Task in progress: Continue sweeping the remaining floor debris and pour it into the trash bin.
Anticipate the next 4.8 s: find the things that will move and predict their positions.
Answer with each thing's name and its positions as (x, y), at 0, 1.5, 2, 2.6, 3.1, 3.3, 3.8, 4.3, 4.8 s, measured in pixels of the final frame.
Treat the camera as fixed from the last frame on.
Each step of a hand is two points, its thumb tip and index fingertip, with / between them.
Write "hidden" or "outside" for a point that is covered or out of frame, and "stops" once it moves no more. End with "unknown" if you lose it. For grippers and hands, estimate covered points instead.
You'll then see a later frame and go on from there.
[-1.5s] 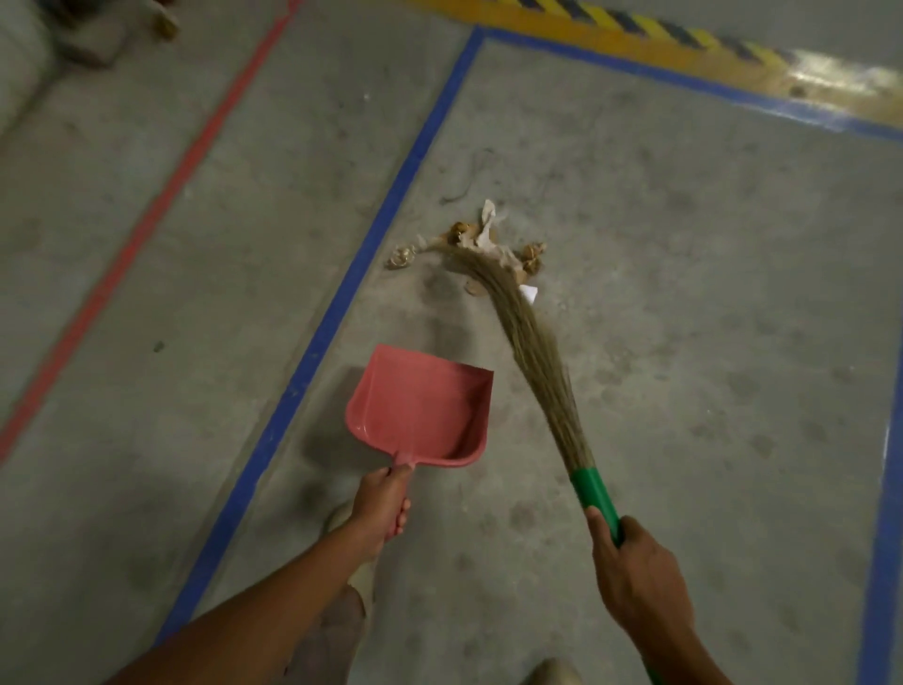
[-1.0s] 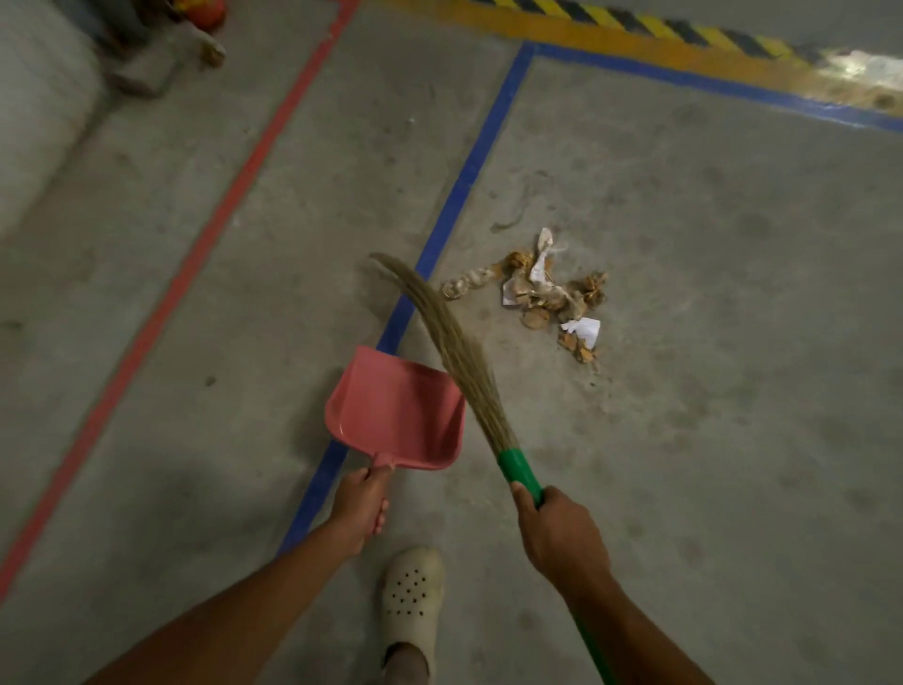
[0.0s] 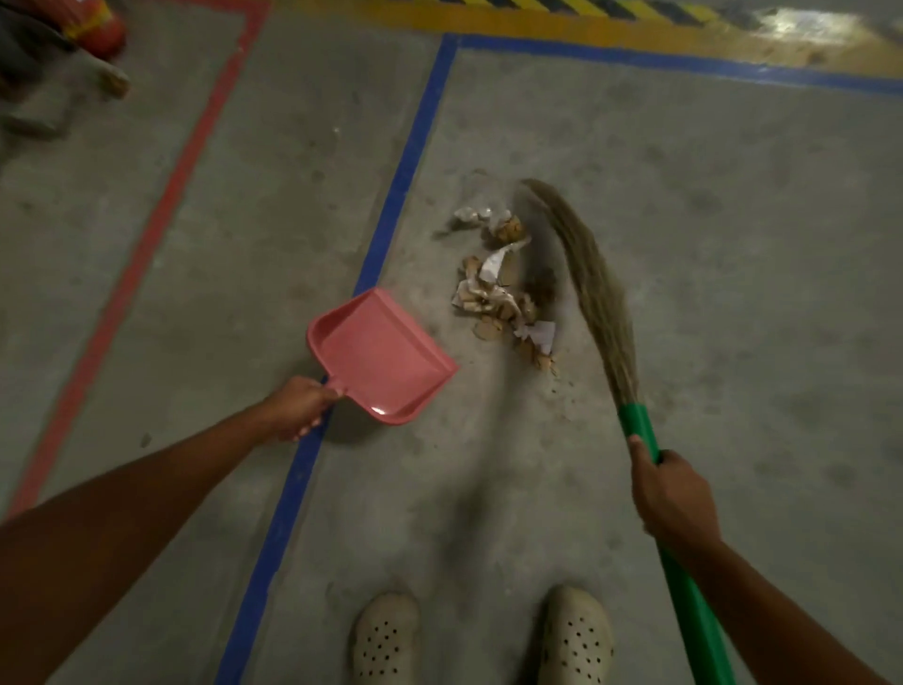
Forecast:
pink plastic dustpan: (378, 359) (404, 319) (338, 350) (395, 315) (467, 370) (464, 412) (480, 413) (519, 384) (580, 371)
grass broom with green handle: (628, 393) (573, 340) (519, 308) (538, 373) (645, 456) (676, 481) (635, 498) (702, 525) hidden
pile of crumpled paper and cardboard scraps: (501, 302) (412, 303) (339, 338) (402, 300) (482, 369) (484, 414) (502, 423) (570, 381) hidden
crumpled white paper scrap: (497, 261) (497, 261) (497, 261) (426, 276) (508, 303) (542, 333) (539, 337) (531, 329) (524, 323)
left hand: (346, 382)/(326, 410) (378, 366)/(374, 388) (310, 379)/(301, 407) (378, 344)/(372, 372) (433, 415)/(417, 440) (425, 449)/(409, 475) (453, 436)/(436, 464) (490, 446)/(468, 475) (485, 676)/outside
right hand: (633, 437)/(641, 480) (592, 385)/(611, 408) (532, 336)/(555, 350) (562, 411)/(586, 426) (677, 521)/(708, 550) (699, 548)/(726, 587) (655, 554)/(672, 582) (731, 624)/(751, 673) unknown

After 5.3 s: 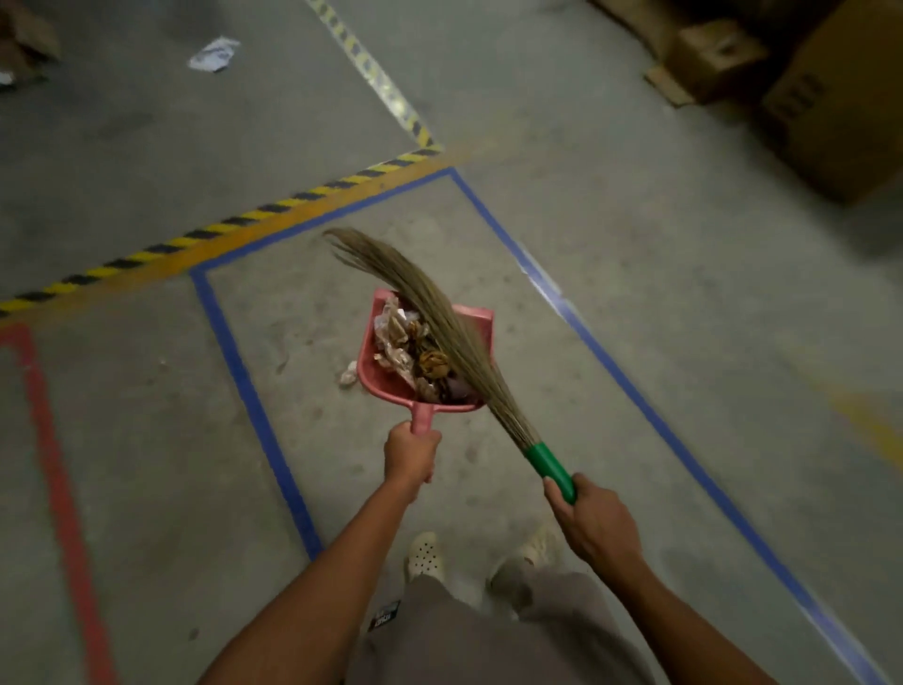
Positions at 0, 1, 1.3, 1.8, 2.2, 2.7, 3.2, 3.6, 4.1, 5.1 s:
pink plastic dustpan: (426, 353) outside outside outside outside outside outside outside outside outside
grass broom with green handle: (522, 432) outside outside outside outside outside outside outside outside outside
pile of crumpled paper and cardboard scraps: (415, 353) (826, 491) outside outside outside outside outside outside outside outside
left hand: (433, 437)/(431, 442) outside outside outside outside outside outside outside outside outside
right hand: (546, 476)/(563, 496) outside outside outside outside outside outside outside outside outside

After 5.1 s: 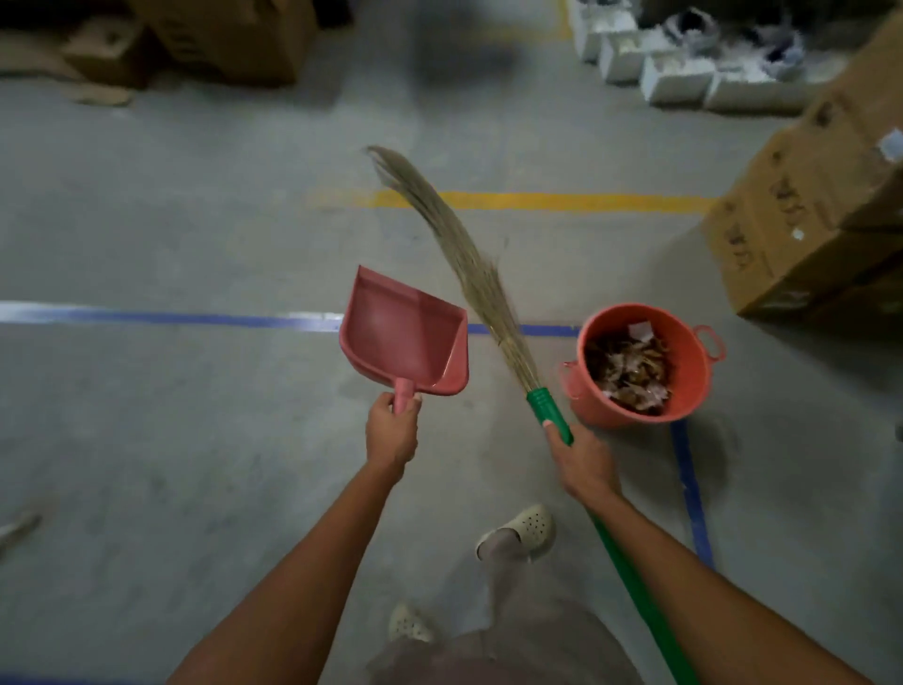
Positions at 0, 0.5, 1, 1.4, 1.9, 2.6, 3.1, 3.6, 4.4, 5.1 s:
pink plastic dustpan: (405, 336) (65, 562) outside outside outside outside (3, 563) outside (9, 554) (30, 546)
grass broom with green handle: (533, 384) (245, 481) (18, 467) outside outside outside (42, 462) (40, 471) (58, 467) (58, 453)
crumpled white paper scrap: (14, 531) (14, 531) (14, 531) (14, 531) (14, 531) (14, 531) (14, 531) outside (66, 550) (86, 565)
left hand: (417, 398)/(411, 410) (121, 594)/(132, 609) outside outside outside outside (12, 585)/(22, 588) outside/(7, 577) (18, 572)/(33, 578) (38, 565)/(55, 572)
right hand: (549, 422)/(556, 445) (277, 509)/(307, 526) (60, 474)/(102, 474) outside/(4, 429) outside outside (55, 453)/(73, 442) (53, 457)/(66, 446) (69, 456)/(86, 447) (72, 446)/(89, 437)

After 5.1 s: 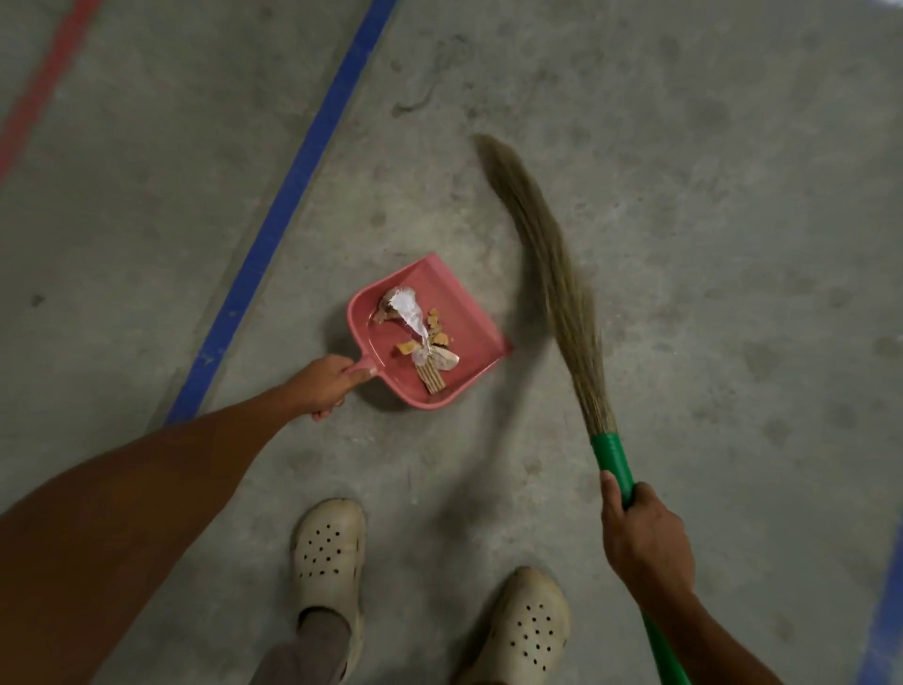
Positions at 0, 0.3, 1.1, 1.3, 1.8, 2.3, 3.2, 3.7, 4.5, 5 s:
grass broom with green handle: (601, 422) (561, 438) hidden hidden hidden hidden hidden hidden hidden hidden
crumpled white paper scrap: (413, 321) (434, 320) (550, 205) (593, 100) hidden hidden hidden hidden hidden hidden
left hand: (375, 364)/(355, 388) (403, 378)/(380, 402) unknown
right hand: (608, 474)/(618, 511) (573, 488)/(586, 518) unknown

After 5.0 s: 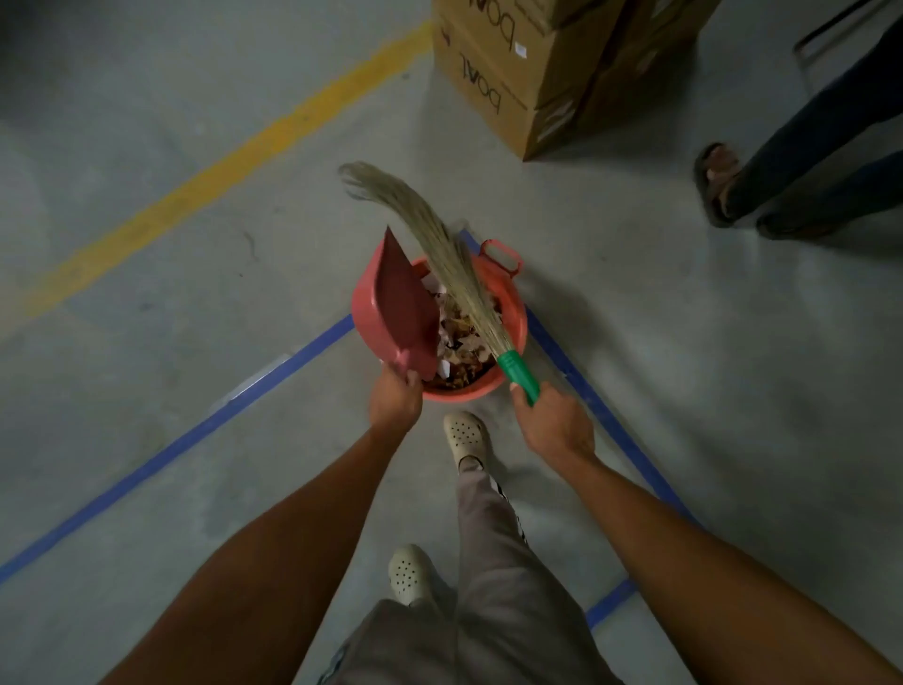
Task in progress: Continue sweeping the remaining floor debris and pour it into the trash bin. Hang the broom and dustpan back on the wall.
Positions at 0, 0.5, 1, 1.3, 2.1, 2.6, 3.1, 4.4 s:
pink plastic dustpan: (395, 309) (193, 496) outside outside outside outside hidden hidden
grass broom with green handle: (501, 346) (304, 448) outside outside outside outside outside hidden
left hand: (411, 368)/(402, 360) (208, 535)/(261, 542) outside outside outside outside unknown
right hand: (516, 383)/(536, 405) (328, 485)/(376, 478) outside outside outside outside outside unknown

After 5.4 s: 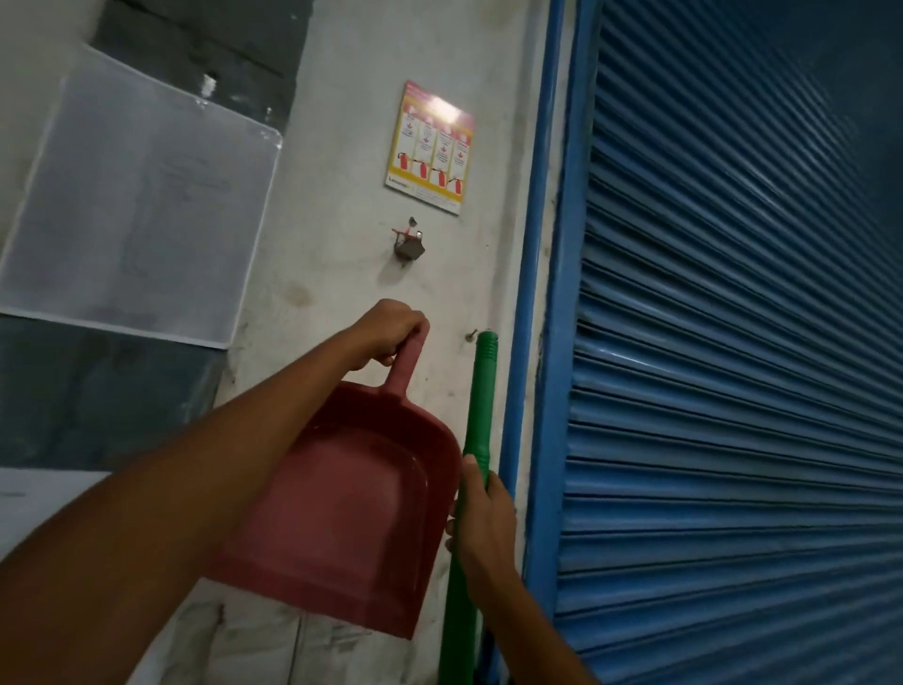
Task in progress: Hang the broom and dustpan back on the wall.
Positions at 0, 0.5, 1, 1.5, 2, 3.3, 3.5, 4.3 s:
pink plastic dustpan: (347, 503) (399, 468) (395, 481) (405, 481) (416, 467) (447, 464) (450, 464) (474, 457)
grass broom with green handle: (467, 516) (471, 473) (457, 491) (461, 493) (450, 500) (430, 573) stops
left hand: (417, 329)/(413, 332) (442, 317)/(447, 325) (432, 324)/(436, 334) (441, 324)/(445, 332) (456, 318)/(458, 325) (474, 326)/(473, 329) (472, 331)/(474, 325) (457, 350)/(457, 312)
right hand: (468, 454)/(450, 483) (499, 400)/(477, 436) (486, 414)/(467, 449) (488, 425)/(470, 460) (472, 451)/(472, 473) (482, 345)/(479, 348) (484, 349)/(479, 336) (487, 367)/(503, 335)

